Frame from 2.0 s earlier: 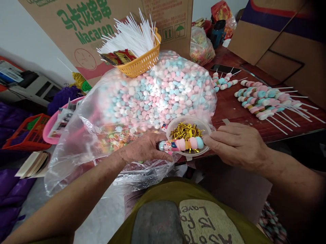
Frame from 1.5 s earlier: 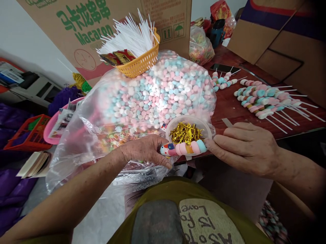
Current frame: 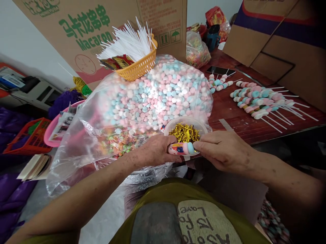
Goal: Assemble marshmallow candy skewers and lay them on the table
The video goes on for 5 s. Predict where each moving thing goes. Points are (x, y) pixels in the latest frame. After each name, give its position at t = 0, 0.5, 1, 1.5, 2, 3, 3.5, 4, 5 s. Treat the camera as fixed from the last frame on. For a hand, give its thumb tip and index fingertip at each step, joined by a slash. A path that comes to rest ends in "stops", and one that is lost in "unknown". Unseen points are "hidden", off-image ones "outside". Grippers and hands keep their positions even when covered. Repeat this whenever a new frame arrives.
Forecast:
pastel marshmallow skewer: (179, 148) (177, 149) (169, 145) (170, 152) (170, 144) (170, 142) (167, 140) (170, 144) (157, 152)
clear printed candy wrapper: (174, 149) (176, 150) (171, 153) (165, 156) (168, 145) (168, 143) (167, 140) (170, 144) (157, 152)
right hand: (199, 149)/(196, 153) (190, 147)/(191, 152) (196, 135)/(199, 141) (202, 138)/(205, 144) (202, 138)/(205, 144) (198, 133)/(205, 140) (195, 134)/(200, 142) (180, 140)/(183, 145) (156, 147)/(161, 151)

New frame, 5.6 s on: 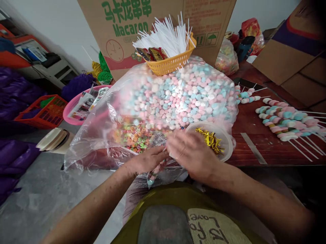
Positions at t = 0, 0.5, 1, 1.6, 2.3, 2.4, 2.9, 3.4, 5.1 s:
pastel marshmallow skewer: (155, 172) (159, 166) (162, 161) (182, 154) (183, 154) (182, 155) (179, 159) (181, 156) (143, 129)
clear printed candy wrapper: (155, 172) (168, 169) (162, 161) (182, 154) (183, 154) (182, 155) (179, 159) (181, 156) (143, 127)
gold twist tie: hidden hidden hidden (212, 133) (188, 136) (187, 139) (182, 140) (185, 143) (148, 147)
left hand: (174, 153)/(167, 166) (164, 169)/(166, 168) (173, 149)/(171, 152) (196, 140)/(194, 141) (192, 138)/(189, 140) (189, 136)/(186, 139) (185, 144)/(185, 144) (193, 145)/(192, 154) (150, 145)/(154, 144)
right hand: (179, 152)/(171, 149) (170, 173)/(172, 179) (200, 140)/(202, 144) (210, 133)/(211, 135) (187, 144)/(185, 148) (190, 143)/(192, 149) (185, 147)/(189, 152) (189, 148)/(188, 139) (147, 145)/(156, 158)

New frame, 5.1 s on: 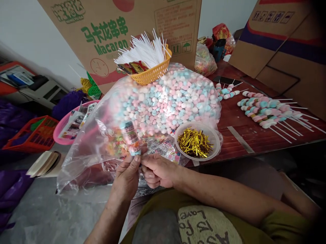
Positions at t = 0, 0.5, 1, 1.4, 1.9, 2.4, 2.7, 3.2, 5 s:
pastel marshmallow skewer: hidden hidden hidden hidden hidden (268, 103) (250, 101) (208, 143) (199, 148)
clear printed candy wrapper: hidden (167, 140) (168, 138) (177, 145) (197, 141) (175, 136) (178, 135) (177, 152) (182, 151)
left hand: (139, 153)/(145, 152) (172, 139)/(167, 138) (165, 139)/(163, 144) (178, 150)/(173, 153) (199, 147)/(194, 151) (175, 141)/(176, 138) (173, 139)/(181, 138) (175, 146)/(182, 144) (196, 163)/(188, 151)

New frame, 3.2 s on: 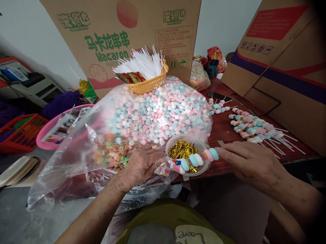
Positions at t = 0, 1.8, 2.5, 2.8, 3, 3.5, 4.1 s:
pastel marshmallow skewer: (196, 160) (187, 163) (176, 165) (176, 173) (176, 165) (173, 163) (172, 164)
left hand: (163, 161)/(170, 158) (183, 180)/(177, 166) (161, 182)/(165, 178) (162, 192)/(162, 186) (167, 176)/(167, 167) (167, 172)/(155, 161) (175, 180)/(169, 167)

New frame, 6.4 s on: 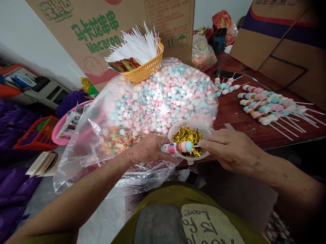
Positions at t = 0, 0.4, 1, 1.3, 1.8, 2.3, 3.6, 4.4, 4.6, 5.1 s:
pastel marshmallow skewer: (177, 147) (179, 145) (183, 147) (187, 147) (184, 150) (187, 145) (186, 152) (186, 149) (187, 152) (185, 153)
left hand: (177, 161)/(173, 152) (165, 139)/(161, 141) (177, 149)/(170, 144) (184, 156)/(184, 143) (171, 170)/(185, 144) (174, 145)/(166, 143) (175, 142)/(179, 139) (177, 157)/(169, 151) (181, 169)/(179, 158) (177, 159)/(171, 151)
right hand: (210, 147)/(203, 151) (206, 151)/(203, 155) (219, 150)/(211, 154) (222, 150)/(214, 152) (215, 151)/(205, 149) (222, 147)/(213, 148) (212, 152)/(206, 153) (217, 150)/(209, 152) (223, 150)/(211, 150) (215, 158)/(205, 159)

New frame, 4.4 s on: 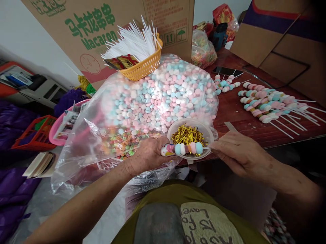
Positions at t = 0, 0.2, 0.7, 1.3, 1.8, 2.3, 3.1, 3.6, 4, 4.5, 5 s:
pastel marshmallow skewer: (186, 149) (187, 152) (185, 153) (183, 149) (179, 151) (188, 148) (180, 135) (187, 131) (187, 138) (192, 135) (194, 136)
clear printed candy wrapper: (168, 150) (170, 154) (169, 151) (167, 151) (167, 151) (166, 152) (164, 151) (160, 146) (162, 145) (166, 141) (169, 142)
left hand: (177, 156)/(169, 151) (181, 170)/(179, 158) (177, 159)/(171, 151) (176, 164)/(181, 148) (176, 162)/(178, 137) (168, 160)/(171, 159) (161, 153)/(159, 152) (165, 155)/(161, 151) (169, 156)/(167, 146) (170, 152)/(167, 139) (174, 156)/(175, 138)
right hand: (218, 150)/(210, 152) (224, 150)/(212, 150) (216, 158)/(206, 159) (211, 147)/(206, 149) (202, 149)/(197, 151) (212, 149)/(207, 149) (176, 141)/(174, 151) (210, 132)/(208, 136) (222, 143)/(208, 139) (226, 141)/(213, 135) (229, 143)/(216, 135)

